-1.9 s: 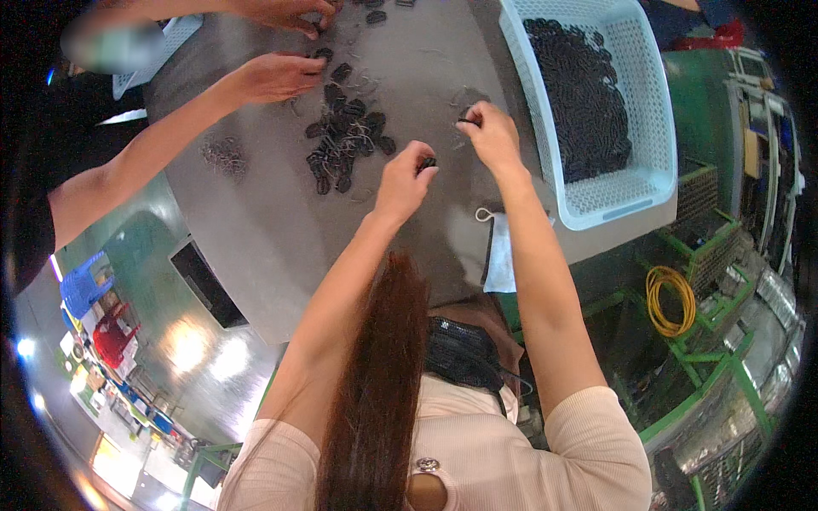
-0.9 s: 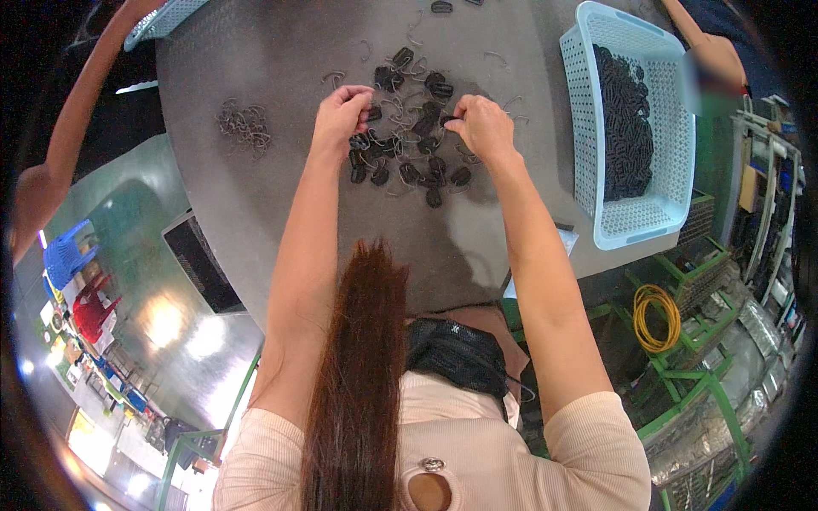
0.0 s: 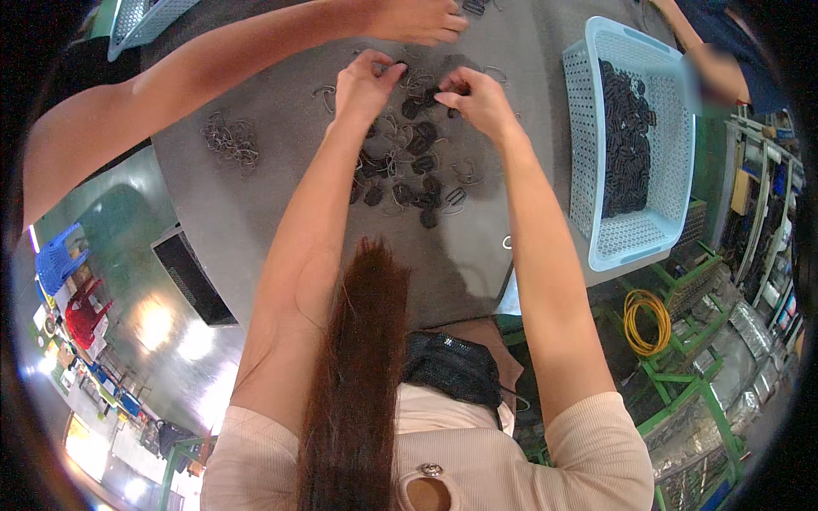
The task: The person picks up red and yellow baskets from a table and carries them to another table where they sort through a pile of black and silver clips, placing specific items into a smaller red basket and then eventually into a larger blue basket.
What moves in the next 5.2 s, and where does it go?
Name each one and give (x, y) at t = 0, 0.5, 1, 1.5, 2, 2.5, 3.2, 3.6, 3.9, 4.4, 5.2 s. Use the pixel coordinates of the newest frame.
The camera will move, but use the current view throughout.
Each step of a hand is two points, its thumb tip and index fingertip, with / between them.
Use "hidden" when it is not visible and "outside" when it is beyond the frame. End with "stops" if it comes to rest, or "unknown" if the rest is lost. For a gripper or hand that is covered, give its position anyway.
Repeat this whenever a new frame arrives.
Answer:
left hand: (403, 73)/(387, 69) (351, 84)/(354, 91) (370, 136)/(351, 133) (551, 114)/(538, 88) (406, 125)/(401, 118) (399, 147)/(387, 139) (349, 179)/(342, 172) (379, 173)/(361, 166) (364, 170)/(357, 169) (353, 163)/(347, 167) (616, 205)/(602, 154)
right hand: (443, 98)/(448, 92) (436, 115)/(432, 110) (446, 121)/(449, 113) (671, 158)/(688, 153) (459, 198)/(466, 186) (425, 174)/(438, 161) (469, 147)/(468, 151) (417, 137)/(425, 121) (439, 147)/(446, 136) (425, 165)/(437, 150) (672, 165)/(688, 165)

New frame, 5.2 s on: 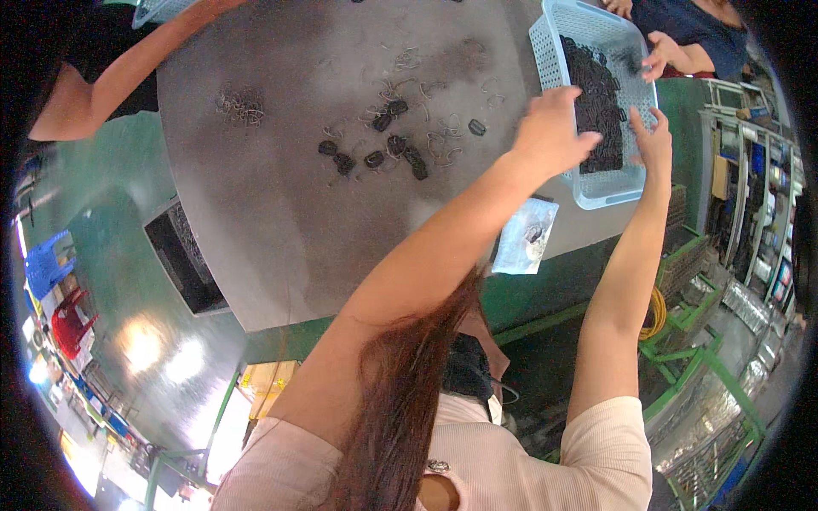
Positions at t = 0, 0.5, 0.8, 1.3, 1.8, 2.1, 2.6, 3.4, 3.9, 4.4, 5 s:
black plastic clip: hidden hidden hidden hidden (345, 166) (345, 166) (345, 166) (345, 166) (353, 164) (312, 189) hidden
left hand: (592, 136)/(573, 98) (397, 146)/(387, 136) (380, 134)/(382, 127) (363, 128)/(365, 123) (348, 128)/(350, 125) (338, 137)/(341, 134) (320, 155)/(320, 153) (339, 145)/(322, 141) (344, 158)/(326, 156) (311, 175)/(317, 172) (339, 156)/(325, 156)
right hand: (640, 111)/(655, 115) (471, 133)/(481, 127) (484, 142)/(494, 135) (412, 131)/(419, 122) (423, 123)/(423, 120) (401, 112)/(405, 101) (398, 110)/(405, 101) (382, 145)/(382, 131) (383, 160)/(390, 145) (433, 168)/(441, 167) (428, 171)/(443, 161)

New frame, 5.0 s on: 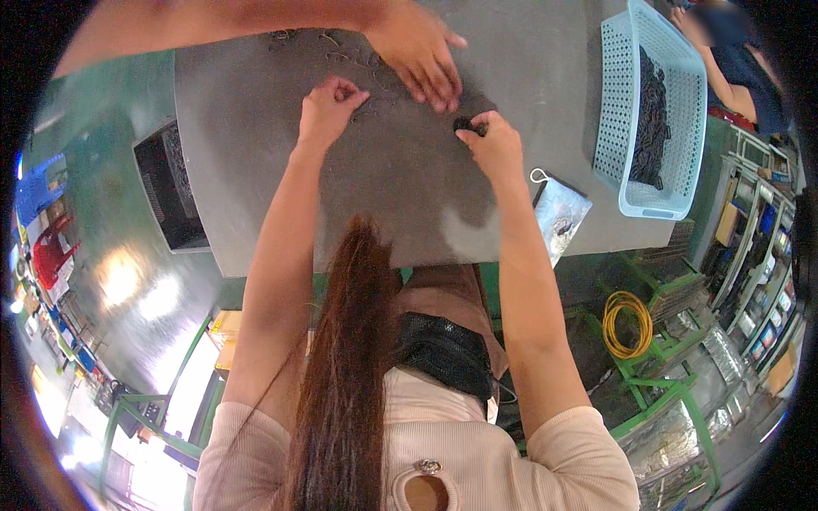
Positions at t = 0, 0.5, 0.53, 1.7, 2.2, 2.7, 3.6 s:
black plastic clip: (464, 125) (560, 152) (589, 159) hidden hidden hidden hidden
left hand: (365, 96)/(348, 94) (470, 105)/(478, 111) (504, 106)/(508, 110) (347, 230)/(348, 225) (332, 218)/(330, 214) (347, 251)/(345, 246) (359, 242)/(355, 235)
right hand: (460, 133)/(478, 127) (553, 154)/(552, 159) (578, 155)/(576, 161) (639, 209)/(647, 210) (575, 199)/(573, 197) (639, 65)/(639, 69) (651, 65)/(650, 69)

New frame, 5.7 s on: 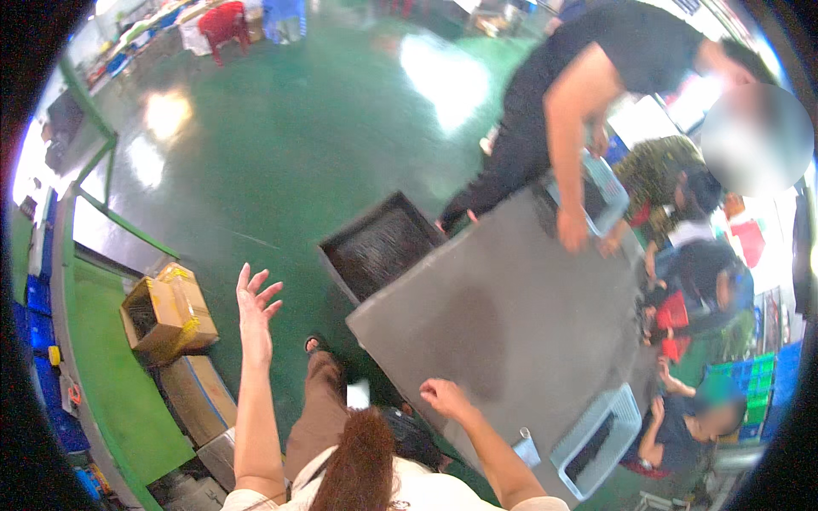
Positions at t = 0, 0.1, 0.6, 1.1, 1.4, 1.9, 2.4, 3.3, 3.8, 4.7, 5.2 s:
left hand: (240, 291)/(251, 268) (178, 266)/(194, 221) (122, 60)/(206, 24) (145, 23)/(182, 5) (128, 38)/(148, 15) (108, 42)/(125, 29) (95, 88)/(93, 88) (41, 182)/(40, 183) (63, 167)/(63, 168) (43, 208)/(44, 208) (53, 217)/(54, 218)
right hand: (424, 395)/(423, 390) (382, 371)/(383, 366) (325, 247)/(326, 246) (246, 91)/(247, 92) (249, 113)/(252, 114) (222, 91)/(226, 91) (144, 94)/(144, 95) (86, 121)/(86, 122) (90, 118)/(91, 119) (75, 151)/(76, 152) (43, 189)/(46, 188)

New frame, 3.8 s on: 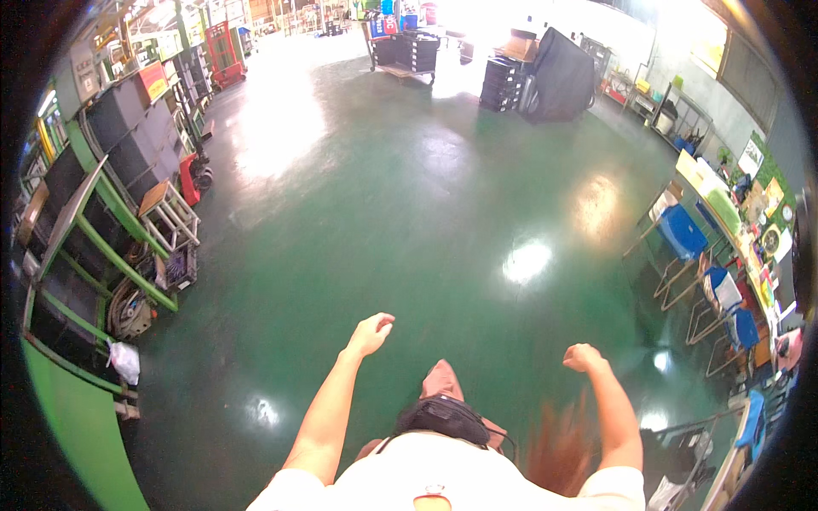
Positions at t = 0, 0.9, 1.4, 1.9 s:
left hand: (387, 333)/(389, 325) (345, 177)/(347, 179) (342, 220)/(340, 227) (343, 105)/(343, 108)
right hand: (560, 366)/(560, 362) (489, 247)/(489, 252) (407, 129)/(412, 138) (373, 88)/(371, 98)

